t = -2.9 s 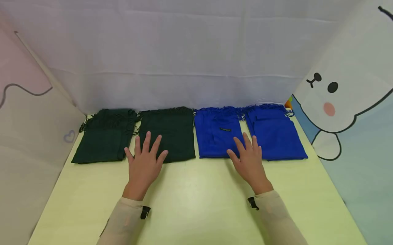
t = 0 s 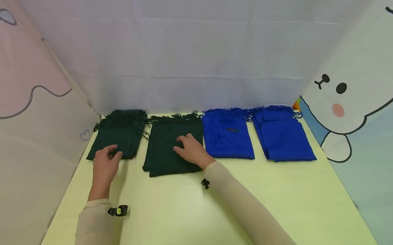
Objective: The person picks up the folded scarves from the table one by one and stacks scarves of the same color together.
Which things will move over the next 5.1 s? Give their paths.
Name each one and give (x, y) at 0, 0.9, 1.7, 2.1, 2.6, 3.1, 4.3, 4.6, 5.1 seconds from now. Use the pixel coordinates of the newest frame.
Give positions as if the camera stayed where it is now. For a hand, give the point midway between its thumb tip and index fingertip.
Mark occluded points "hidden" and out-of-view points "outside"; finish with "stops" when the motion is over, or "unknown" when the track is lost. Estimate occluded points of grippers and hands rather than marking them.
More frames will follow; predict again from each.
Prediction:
left hand: (118, 148) (89, 152) (93, 148) (98, 150) (102, 146) (103, 148) (98, 144) (105, 142) (106, 139)
right hand: (174, 145) (135, 147) (128, 144) (130, 139) (136, 142) (132, 140) (139, 135) (134, 136) (136, 133)

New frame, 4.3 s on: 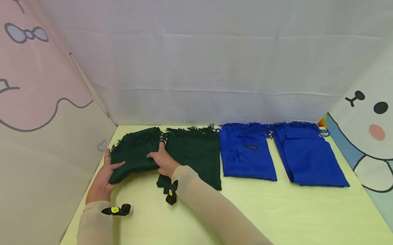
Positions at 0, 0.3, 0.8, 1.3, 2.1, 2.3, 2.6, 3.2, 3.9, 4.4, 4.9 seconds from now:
dark green fringed scarf: (136, 152) (136, 154) (138, 153) (149, 142) (188, 140) (192, 146) (190, 155) (191, 158) stops
left hand: (113, 155) (120, 153) (122, 150) (132, 138) (172, 132) (177, 138) (175, 146) (172, 159) (167, 172) (167, 173) (178, 168)
right hand: (154, 147) (149, 148) (152, 145) (163, 135) (203, 135) (207, 141) (205, 150) (208, 161) (208, 179) (208, 181) (222, 171)

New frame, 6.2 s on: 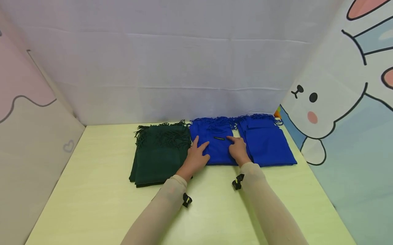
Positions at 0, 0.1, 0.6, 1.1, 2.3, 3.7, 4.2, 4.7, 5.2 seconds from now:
blue fringed scarf: (265, 140) (265, 140) (265, 140) (265, 140) (264, 141) (262, 136) (260, 136) (258, 134) hidden
left hand: (207, 147) (210, 151) (213, 162) (212, 158) (247, 147) (253, 146) (250, 144) (248, 138) unknown
right hand: (230, 141) (230, 141) (233, 147) (234, 148) (290, 151) (284, 141) (277, 143) (279, 136) unknown

